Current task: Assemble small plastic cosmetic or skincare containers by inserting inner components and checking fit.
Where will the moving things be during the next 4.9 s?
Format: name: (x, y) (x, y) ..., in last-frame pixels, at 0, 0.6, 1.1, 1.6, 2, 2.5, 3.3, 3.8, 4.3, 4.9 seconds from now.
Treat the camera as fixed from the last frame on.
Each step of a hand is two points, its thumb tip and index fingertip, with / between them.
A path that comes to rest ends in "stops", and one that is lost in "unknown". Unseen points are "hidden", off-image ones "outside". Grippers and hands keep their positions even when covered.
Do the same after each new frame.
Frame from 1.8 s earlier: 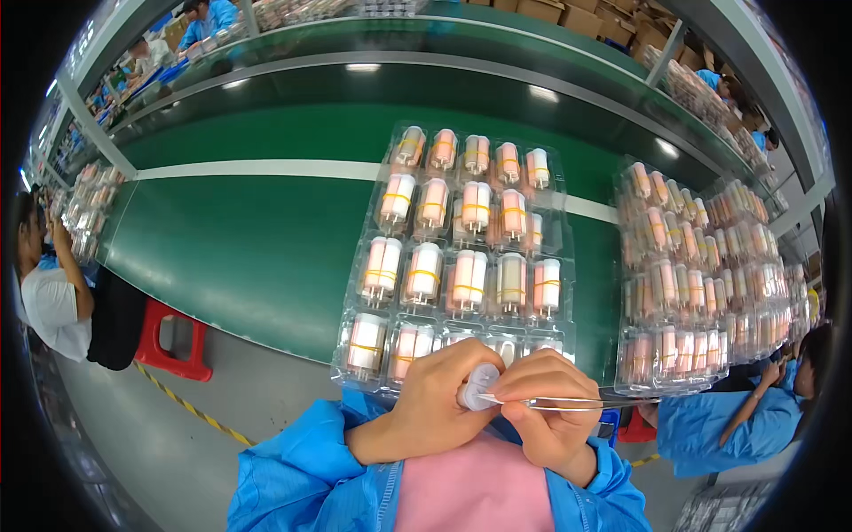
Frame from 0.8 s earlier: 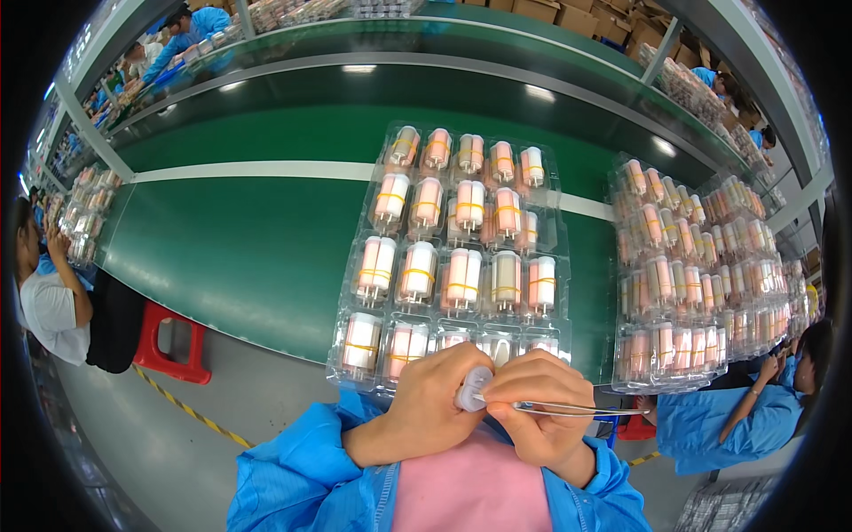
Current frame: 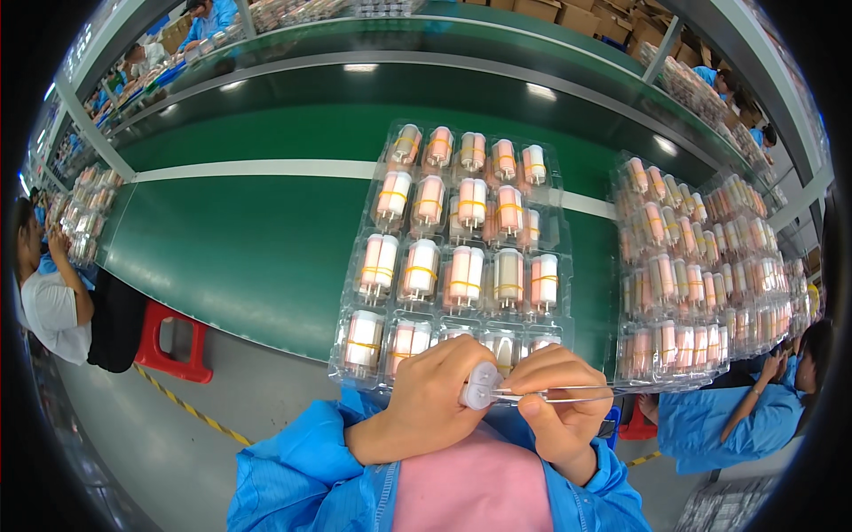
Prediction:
metal tweezers with white tips: (566, 394) (564, 390) (564, 389) (565, 396) (573, 410) (604, 400) (581, 410) (578, 416) (578, 410) (565, 422)
left hand: (493, 384)/(488, 370) (508, 400)/(498, 377) (507, 400)/(498, 378) (507, 404)/(499, 384) (499, 398)/(495, 381) (507, 396)/(496, 385) (498, 398)/(498, 376) (500, 399)/(498, 378) (509, 406)/(500, 384) (500, 402)/(497, 379)
right hand: (508, 400)/(515, 382) (509, 392)/(514, 374) (508, 392)/(512, 376) (505, 399)/(512, 390) (498, 403)/(504, 395) (548, 402)/(556, 379) (515, 413)/(523, 384) (518, 421)/(526, 387) (511, 409)/(520, 394) (496, 414)/(508, 400)

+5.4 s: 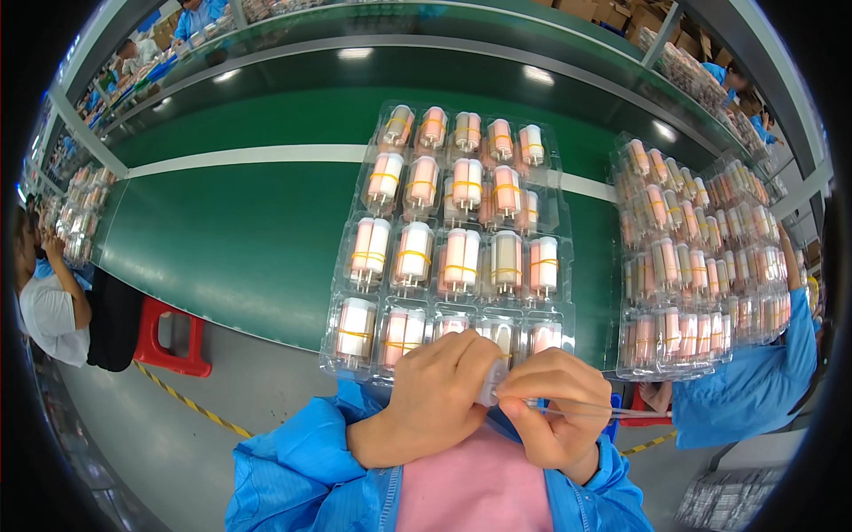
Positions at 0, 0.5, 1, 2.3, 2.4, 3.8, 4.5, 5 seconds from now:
metal tweezers with white tips: (575, 410) (587, 385) (596, 359) (565, 388) (565, 388) (571, 391) (575, 403) (576, 392)
left hand: (483, 386)/(493, 363) (495, 374)/(493, 363) (505, 389)/(501, 341) (495, 383)/(499, 359) (495, 382)/(499, 359) (499, 382)/(499, 362) (487, 385)/(497, 361) (496, 389)/(499, 365)
right hand: (500, 401)/(507, 390) (535, 390)/(538, 375) (548, 368)/(550, 338) (506, 388)/(514, 372) (506, 388)/(514, 373) (509, 391)/(519, 378) (499, 396)/(508, 386) (518, 396)/(528, 380)

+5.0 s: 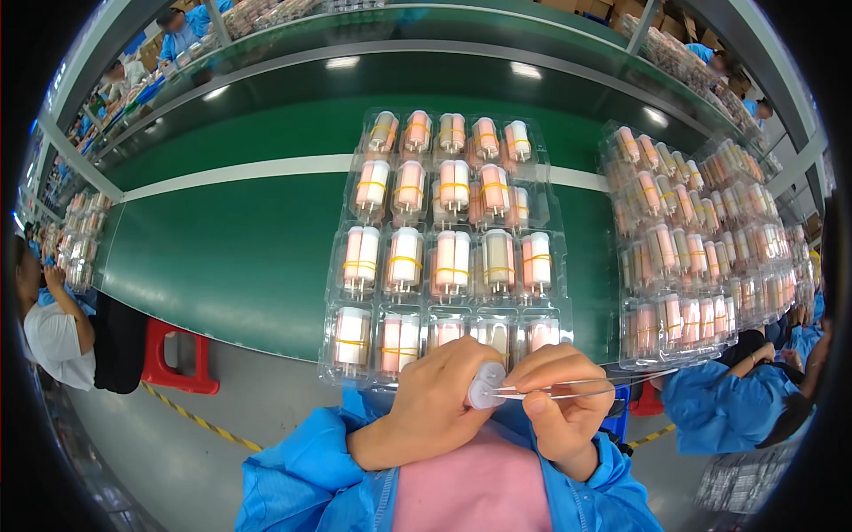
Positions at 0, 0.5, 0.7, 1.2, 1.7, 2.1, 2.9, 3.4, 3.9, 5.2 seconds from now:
metal tweezers with white tips: (572, 388) (573, 399) (573, 403) (570, 413) (580, 425) (591, 398) (579, 396) (573, 413) (568, 419) (579, 412)
left hand: (494, 390)/(494, 365) (495, 391)/(494, 365) (496, 389)/(496, 366) (495, 391)/(498, 365) (502, 398)/(502, 370) (505, 395)/(499, 372) (499, 388)/(496, 367) (494, 390)/(493, 369) (487, 385)/(488, 367) (500, 406)/(508, 363)
right hand: (514, 396)/(522, 379) (501, 402)/(513, 386) (498, 404)/(510, 388) (498, 409)/(509, 393) (512, 430)/(521, 398) (529, 399)/(534, 377) (507, 391)/(520, 377) (497, 399)/(506, 387) (494, 397)/(503, 386) (509, 417)/(517, 393)

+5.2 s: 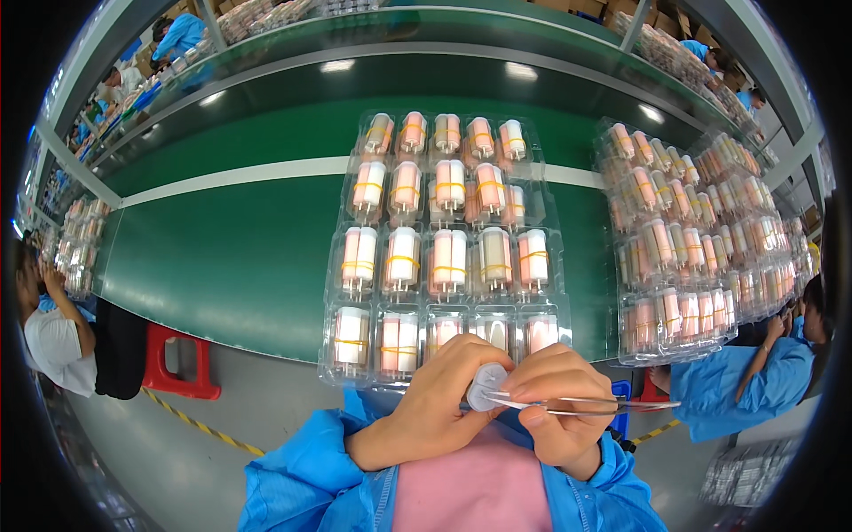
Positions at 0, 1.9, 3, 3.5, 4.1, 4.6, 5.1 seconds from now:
metal tweezers with white tips: (579, 406) (568, 393) (578, 383) (580, 381) (582, 400) (622, 383) (598, 394)
left hand: (500, 403)/(507, 359) (485, 389)/(496, 353) (502, 396)/(501, 358) (508, 402)/(504, 365) (501, 400)/(502, 365) (509, 396)/(502, 363) (518, 404)/(508, 364)
right hand: (509, 412)/(517, 388) (493, 401)/(501, 388) (509, 382)/(515, 365) (510, 386)/(517, 375) (502, 393)/(509, 383) (568, 385)/(580, 358) (530, 401)/(539, 364)

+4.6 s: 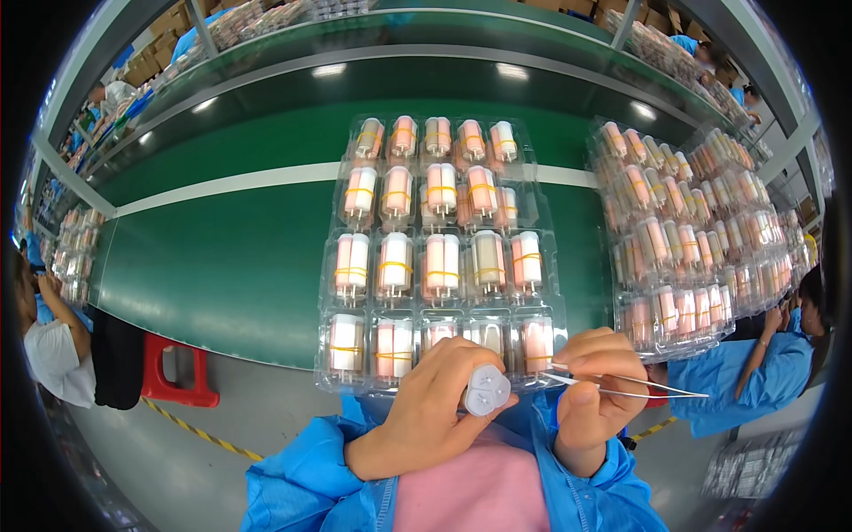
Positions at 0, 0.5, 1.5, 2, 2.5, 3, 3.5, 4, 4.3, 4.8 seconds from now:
metal tweezers with white tips: (619, 386) (595, 397) (575, 400) (573, 427) (600, 391) (631, 348) (607, 307) (585, 305) stops
rubber-banded cosmetic tube assembly with clear cap: (486, 391) (489, 392) (477, 398) (481, 400) (478, 395) (477, 392) (434, 222) (526, 175) (521, 197) (521, 197)
left hand: (506, 399)/(498, 367) (515, 408)/(504, 368) (495, 390)/(490, 369) (490, 390)/(490, 369) (503, 392)/(490, 370) (506, 391)/(486, 369) (444, 248)/(434, 203) (535, 191)/(517, 167) (505, 184)/(490, 161) (491, 203)/(498, 166)
right hand: (564, 388)/(577, 361) (526, 405)/(535, 368) (505, 402)/(513, 386) (491, 417)/(502, 400) (561, 396)/(562, 372) (598, 338)/(607, 311) (574, 294)/(574, 290) (559, 298)/(560, 293) (560, 298)/(560, 291) (555, 303)/(559, 289)

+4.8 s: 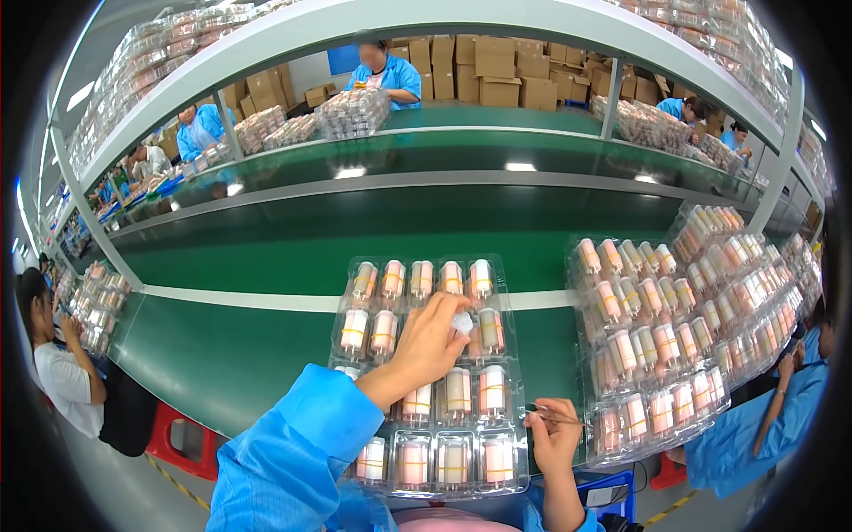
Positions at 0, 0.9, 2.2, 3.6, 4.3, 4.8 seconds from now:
metal tweezers with white tips: (556, 416) (562, 411) (570, 403) (493, 504) (491, 490) (494, 489)
rubber-banded beige and pink tube assembly: (363, 281) (363, 281) (370, 273) (412, 480) stops
left hand: (464, 337)/(467, 305) (434, 316)/(425, 293) (389, 280)/(378, 261) (452, 485)/(439, 470) stops
right hand: (533, 416)/(537, 403) (538, 412)/(544, 401) (545, 408)/(548, 399) (431, 509)/(434, 489) (432, 495)/(438, 483) (435, 492)/(440, 482)

